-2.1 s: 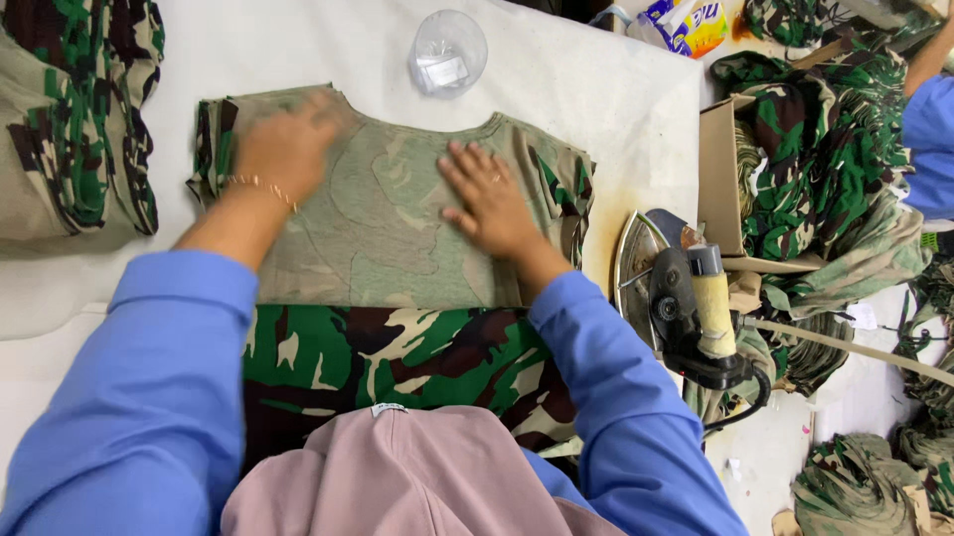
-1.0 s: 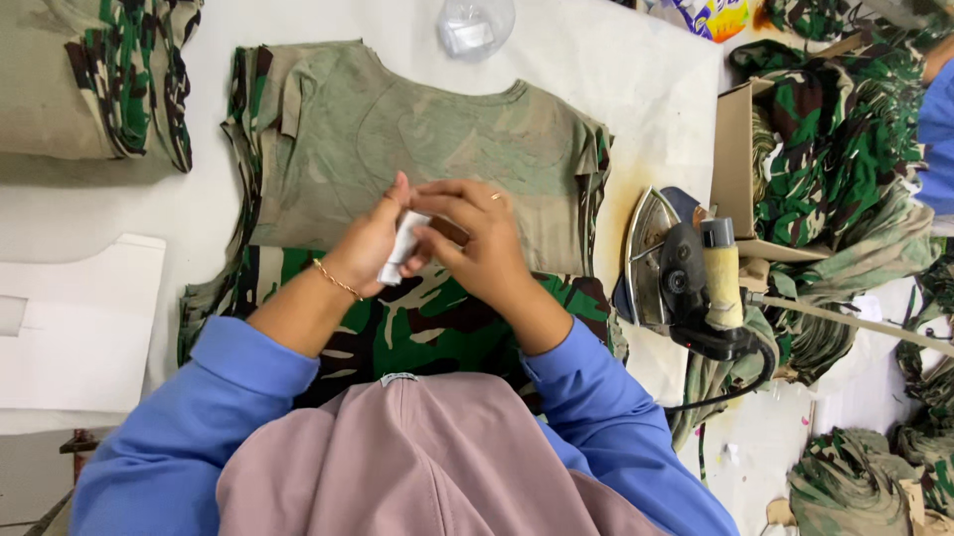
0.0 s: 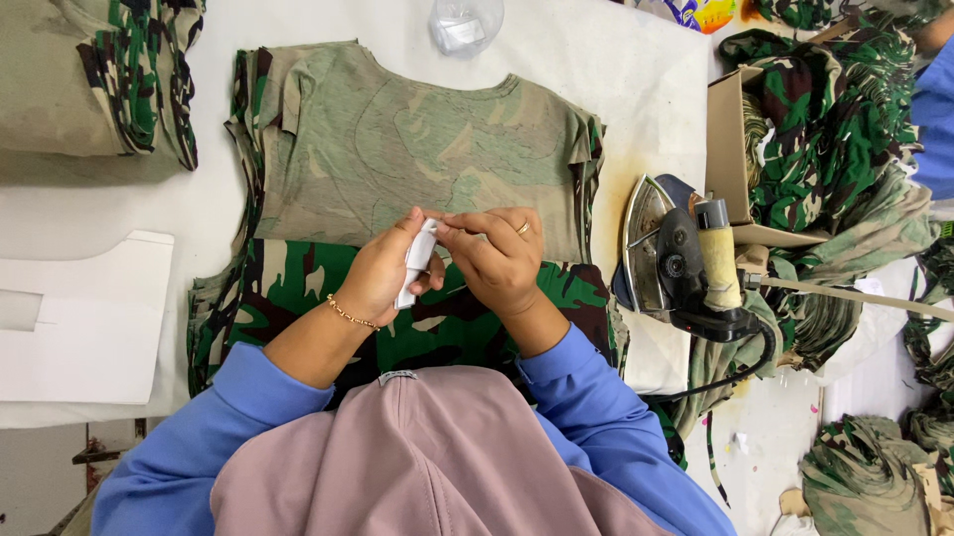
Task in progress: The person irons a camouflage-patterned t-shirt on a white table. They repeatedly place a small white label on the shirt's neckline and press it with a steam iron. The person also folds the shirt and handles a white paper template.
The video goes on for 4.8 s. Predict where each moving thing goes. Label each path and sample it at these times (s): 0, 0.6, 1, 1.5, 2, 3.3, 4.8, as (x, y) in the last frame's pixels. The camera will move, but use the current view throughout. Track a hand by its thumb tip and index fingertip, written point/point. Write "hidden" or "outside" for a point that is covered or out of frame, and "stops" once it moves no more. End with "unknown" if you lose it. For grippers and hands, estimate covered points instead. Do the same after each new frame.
steam iron: (686, 259) (686, 259) (686, 259) (686, 259) (686, 259) (491, 149) (686, 246)
stack of white labels: (416, 262) (405, 215) (420, 123) (417, 136) (419, 137) (265, 258) (390, 325)
white XL label: hidden (442, 219) (452, 124) (446, 127) (447, 127) hidden (453, 133)
left hand: (420, 216)/(454, 227) (439, 217)/(435, 207) (436, 140)/(431, 117) (428, 148)/(429, 119) (430, 146)/(433, 114) (299, 248)/(298, 229) (407, 333)/(401, 298)
right hand: (443, 226)/(441, 232) (462, 215)/(470, 195) (468, 119)/(471, 113) (455, 144)/(462, 119) (458, 142)/(463, 119) (460, 87)/(496, 80) (472, 275)/(497, 258)

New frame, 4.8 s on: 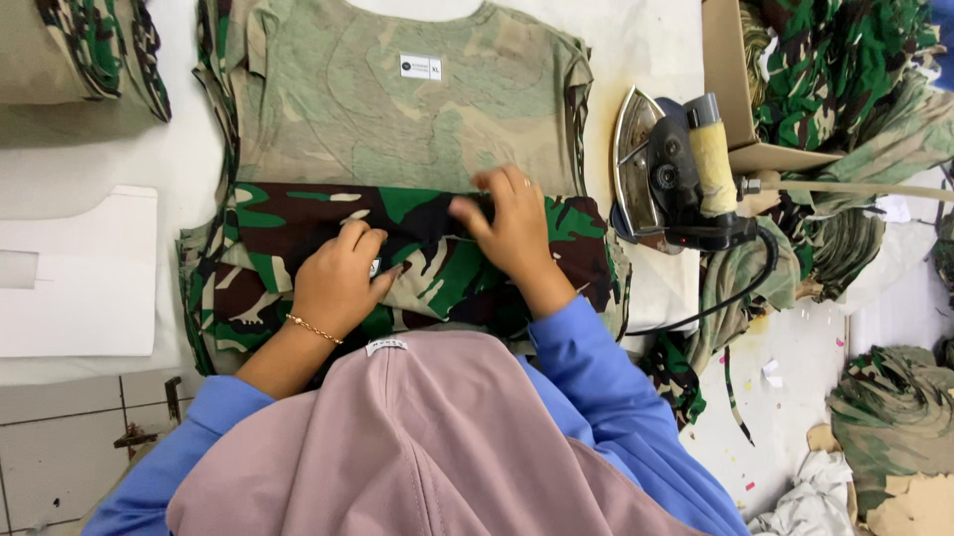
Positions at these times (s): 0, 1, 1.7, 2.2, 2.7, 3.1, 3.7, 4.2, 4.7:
stack of white labels: (374, 266) (263, 79) (283, 38) (294, 15) hidden hidden hidden (395, 192) (379, 225)
camouflage shirt panel: (422, 256) (416, 150) (414, 111) (415, 101) (406, 92) (400, 104) (397, 93) stops
left hand: (393, 274)/(383, 238) (276, 81)/(288, 70) (293, 3)/(292, 2) (289, 15)/(283, 9) (330, 30)/(320, 24) (354, 53)/(363, 26) (356, 150)/(359, 157) (398, 129)/(441, 137) (410, 175)/(421, 167)
right hand: (451, 207)/(476, 187) (549, 122)/(564, 119) (532, 27)/(533, 33) outside (480, 47)/(484, 39) (419, 76)/(424, 22) (420, 173)/(413, 162) (433, 155)/(426, 133) (442, 187)/(432, 197)

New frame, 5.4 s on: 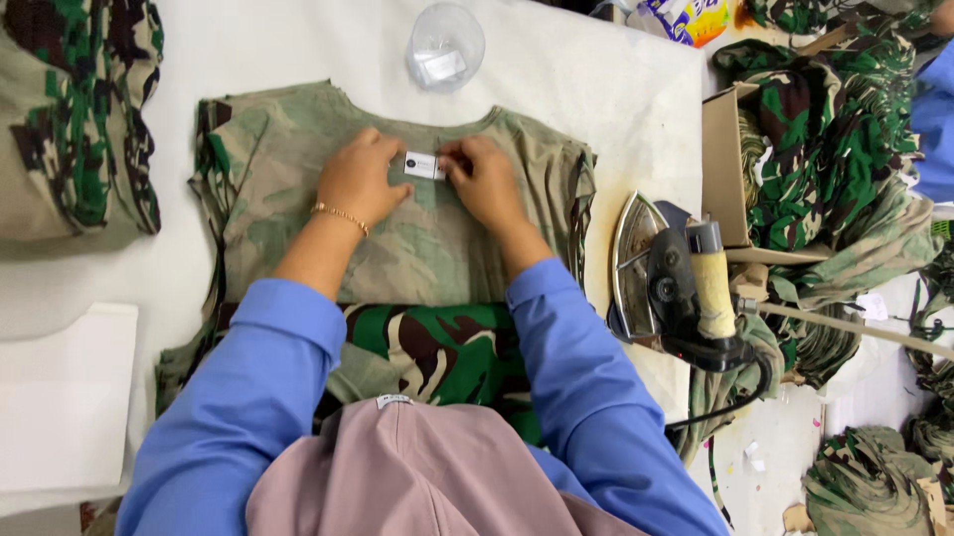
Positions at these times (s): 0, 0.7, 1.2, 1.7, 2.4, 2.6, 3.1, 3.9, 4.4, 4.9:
steam iron: (677, 283) (677, 283) (677, 283) (677, 283) (521, 217) (450, 171) (589, 234) (678, 282) stops
camouflage shirt panel: (422, 350) (422, 350) (422, 350) (422, 350) (422, 350) (422, 350) (422, 350) (405, 347) (419, 257) (406, 224)
left hand: (406, 190)/(403, 159) (406, 188)/(403, 159) (405, 190)/(403, 162) (324, 155)/(305, 124) (132, 343)/(152, 325) (165, 358)/(190, 340) (193, 374)/(213, 360) (327, 372)/(338, 364) (266, 256)/(265, 237) (317, 187)/(297, 170)
right hand: (442, 161)/(447, 152) (438, 187)/(439, 158) (439, 189)/(441, 160) (603, 194)/(626, 164) (513, 190)/(542, 174) (411, 112)/(451, 99) (598, 157)/(606, 189) (408, 435)/(418, 378) (588, 237)/(584, 236) (499, 167)/(504, 157)

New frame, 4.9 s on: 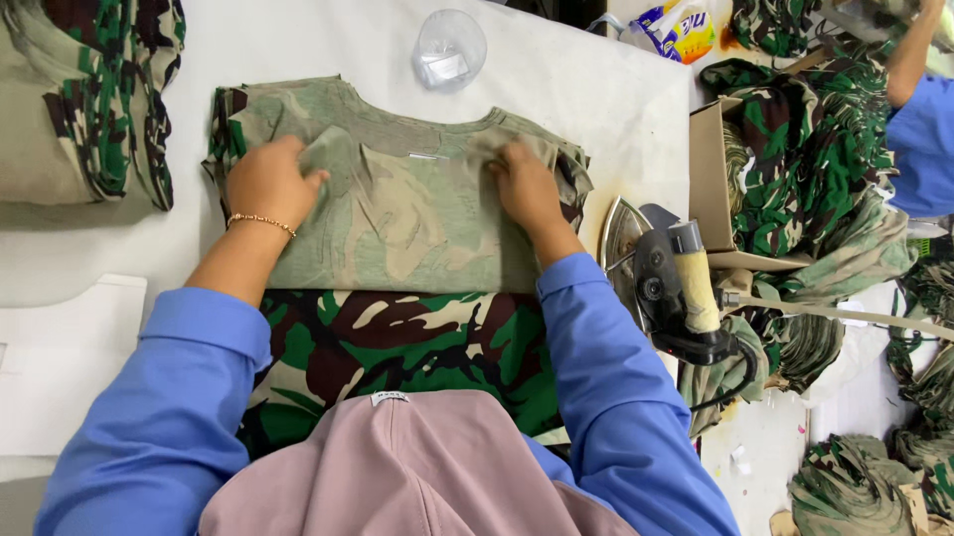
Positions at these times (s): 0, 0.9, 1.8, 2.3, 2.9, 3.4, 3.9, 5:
stack of white labels: hidden hidden hidden hidden (372, 305) (386, 316) (391, 325) (378, 292)
camouflage shirt panel: (402, 220) (400, 213) (408, 202) stops
left hand: (319, 178)/(300, 161) (392, 175)/(396, 165) (378, 168)/(381, 134) (377, 170)/(381, 138) (370, 243)/(410, 242) (396, 265)/(423, 268) (392, 274)/(419, 284) (415, 290)/(415, 280)
right hand: (493, 166)/(498, 157) (419, 199)/(417, 157) (446, 218)/(469, 174) (478, 140)/(495, 109) (371, 328)/(377, 282) (413, 288)/(423, 277) (417, 293)/(420, 287) (442, 279)/(440, 281)

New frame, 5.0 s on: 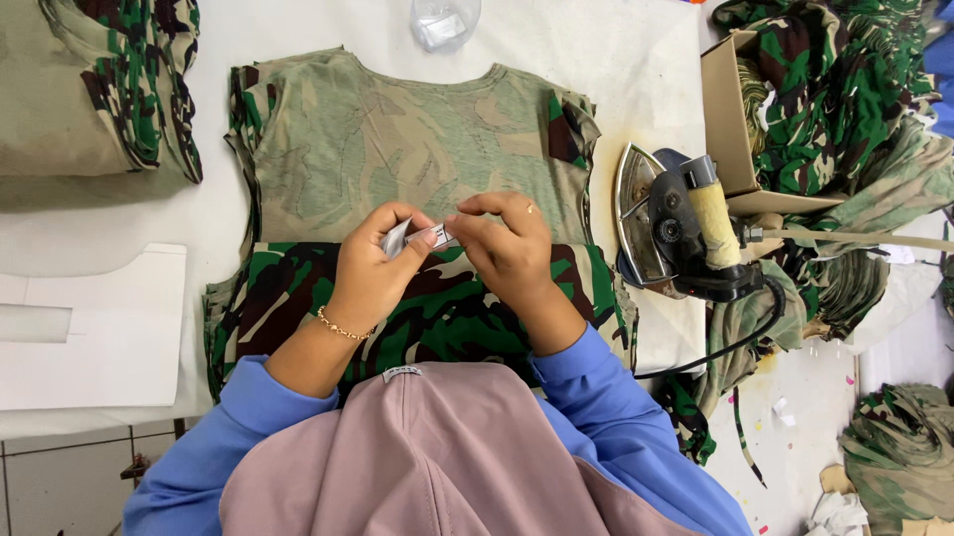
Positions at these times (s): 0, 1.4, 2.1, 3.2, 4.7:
steam iron: (680, 223) (680, 223) (680, 223) (680, 223) (454, 136)
stack of white labels: (396, 238) (410, 133) (409, 135) (406, 139) (209, 379)
white XL label: (434, 237) (437, 129) (436, 128) (435, 130) hidden
left hand: (431, 235)/(429, 225) (425, 146)/(417, 117) (418, 145)/(418, 117) (416, 146)/(417, 120) (228, 349)/(225, 344)
right hand: (454, 219)/(451, 219) (442, 142)/(447, 112) (442, 141)/(448, 115) (442, 143)/(450, 118) (423, 81)/(465, 94)

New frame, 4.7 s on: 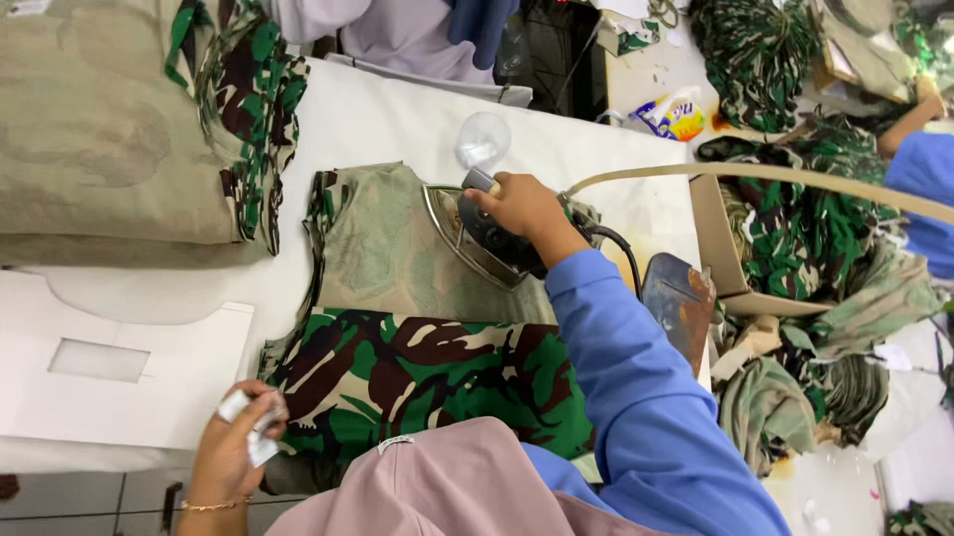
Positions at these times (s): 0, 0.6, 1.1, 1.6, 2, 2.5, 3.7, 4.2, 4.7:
steam iron: (484, 232) (580, 266) (686, 321) (699, 318) stops
stack of white labels: (250, 426) (357, 460) (412, 464) (359, 464) (287, 438) (373, 422) (367, 233) (361, 187) (445, 199)
camouflage shirt panel: (425, 375) (425, 375) (425, 375) (425, 375) (449, 378) (450, 377) (452, 282) (451, 268) (462, 264)
left hand: (271, 400)/(270, 394) (369, 431)/(374, 419) (428, 443)/(415, 430) (380, 433)/(372, 426) (318, 426)/(308, 425) (398, 432)/(389, 394) (382, 238)/(362, 237) (367, 193)/(356, 190) (443, 203)/(446, 201)
right hand: (467, 191)/(497, 202) (617, 241)/(621, 234) (701, 299)/(728, 280) (559, 266)/(567, 236) (383, 441)/(394, 417) (405, 382)/(410, 394) (533, 242)/(546, 240) (550, 216)/(551, 204) (494, 214)/(502, 209)

